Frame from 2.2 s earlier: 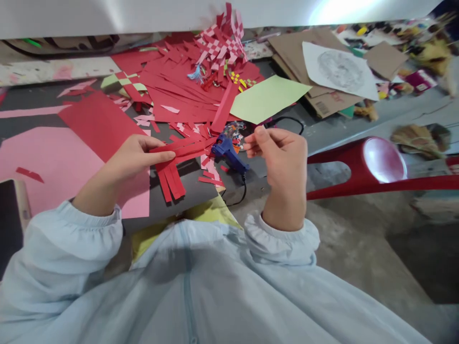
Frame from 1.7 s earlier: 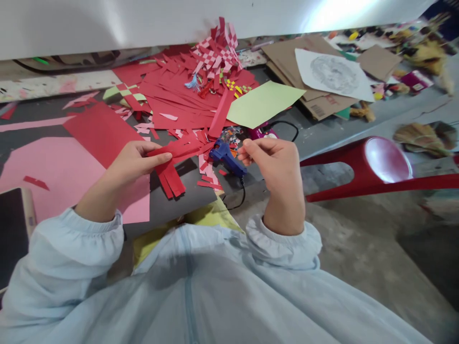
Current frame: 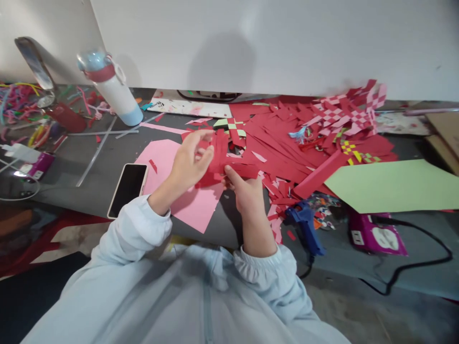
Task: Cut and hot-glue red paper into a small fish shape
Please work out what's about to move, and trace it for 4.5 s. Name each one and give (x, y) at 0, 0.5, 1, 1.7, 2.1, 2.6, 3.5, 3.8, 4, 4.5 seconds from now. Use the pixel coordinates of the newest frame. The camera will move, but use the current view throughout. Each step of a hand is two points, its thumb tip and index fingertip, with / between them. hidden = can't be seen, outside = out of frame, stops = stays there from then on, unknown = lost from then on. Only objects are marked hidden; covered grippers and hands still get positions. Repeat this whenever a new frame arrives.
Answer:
left hand: (211, 148)/(216, 136) (209, 149)/(208, 148) (211, 153)/(205, 143) (222, 167)/(215, 170) (222, 167)/(212, 170) (222, 167)/(213, 169) (222, 169)/(214, 171) (222, 167)/(217, 170) (221, 167)/(212, 171) (221, 168)/(205, 175)

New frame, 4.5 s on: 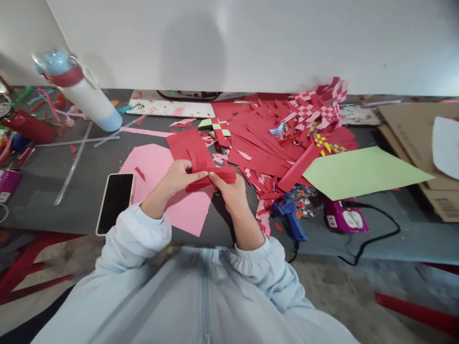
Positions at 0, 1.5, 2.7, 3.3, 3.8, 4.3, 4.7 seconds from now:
red woven paper fish: (204, 172) (212, 182) (209, 190) (213, 200) stops
left hand: (210, 173)/(195, 181) (209, 196)/(194, 192) (221, 183)/(210, 180) (257, 189)/(249, 183) (273, 173)/(267, 173) (268, 168)/(264, 169) (268, 168)/(264, 169)
right hand: (209, 173)/(211, 176) (211, 175)/(217, 181) (279, 214)/(278, 222) (325, 223)/(318, 227) (321, 209)/(310, 206) (316, 203)/(305, 204) (324, 201)/(314, 202)

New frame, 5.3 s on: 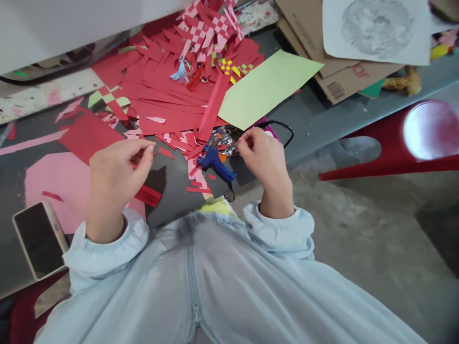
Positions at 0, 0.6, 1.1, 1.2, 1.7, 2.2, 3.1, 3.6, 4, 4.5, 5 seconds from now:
left hand: (148, 150)/(155, 147) (136, 145)/(142, 146) (136, 145)/(143, 146) (136, 146)/(143, 146) (139, 147)/(146, 148) (177, 160)/(180, 163) (237, 150)/(230, 156) (238, 151)/(230, 156) (235, 149)/(228, 153) (221, 130)/(216, 136) (225, 171)/(231, 169)
right hand: (242, 143)/(240, 145) (223, 137)/(223, 143) (239, 143)/(239, 147) (238, 142)/(238, 148) (234, 143)/(235, 150) (240, 150)/(237, 150) (241, 148)/(238, 152) (241, 151)/(238, 153) (243, 151)/(239, 155) (250, 153)/(246, 153) (241, 162)/(232, 167)

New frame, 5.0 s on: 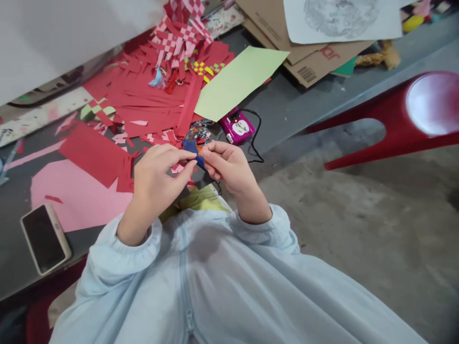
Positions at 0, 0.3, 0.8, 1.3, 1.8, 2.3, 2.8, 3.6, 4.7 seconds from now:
red woven paper fish: (126, 178) (126, 178) (126, 178) (126, 178) (131, 188) (139, 180) stops
left hand: (190, 160)/(196, 157) (168, 176)/(170, 171) (139, 190)/(140, 187) (132, 199)/(131, 196) (118, 211)/(121, 204) (120, 211)/(126, 201) (125, 208)/(131, 195) (125, 206)/(128, 195) (120, 207)/(126, 202)
right hand: (198, 148)/(200, 156) (165, 168)/(173, 173) (128, 192)/(145, 190) (121, 200)/(138, 197) (129, 203)/(142, 199) (131, 195)/(136, 194) (130, 192)/(138, 193) (131, 193)/(136, 193) (131, 190)/(133, 190)

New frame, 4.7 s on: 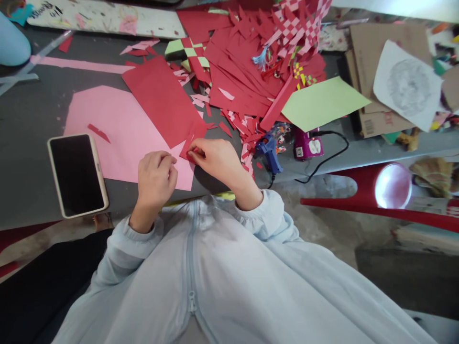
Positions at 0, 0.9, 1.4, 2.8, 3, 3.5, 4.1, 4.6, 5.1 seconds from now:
red woven paper fish: (191, 147) (196, 149) (199, 158) (196, 151) (195, 150) (195, 150) (195, 156) stops
left hand: (170, 166)/(176, 164) (187, 156)/(187, 148) (187, 165)/(190, 163) (178, 177)/(186, 174) stops
right hand: (192, 152)/(190, 154) (231, 146)/(228, 146) (246, 147)/(243, 148) (193, 165)/(190, 169) (192, 166)/(189, 170) (192, 166)/(191, 171) (200, 170)/(193, 171) stops

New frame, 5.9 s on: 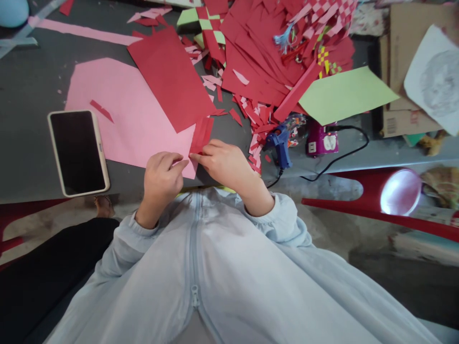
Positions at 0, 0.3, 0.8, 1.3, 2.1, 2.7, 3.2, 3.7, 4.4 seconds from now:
red woven paper fish: (200, 140) (200, 140) (199, 141) (200, 141) (205, 147) (210, 147) (222, 140) (214, 144) (199, 137)
left hand: (178, 166)/(189, 163) (178, 166)/(188, 164) (178, 166)/(188, 164) (177, 166)/(188, 163) (193, 159)/(192, 156) (198, 154)/(187, 146) (212, 152)/(196, 133) (216, 147)/(202, 147) (196, 142)/(186, 145)
right hand: (199, 160)/(191, 157) (200, 156)/(191, 154) (202, 159)/(192, 157) (203, 155)/(191, 156) (218, 162)/(211, 161) (229, 150)/(220, 152) (227, 151)/(224, 156) (223, 157)/(217, 161) (241, 150)/(237, 153)

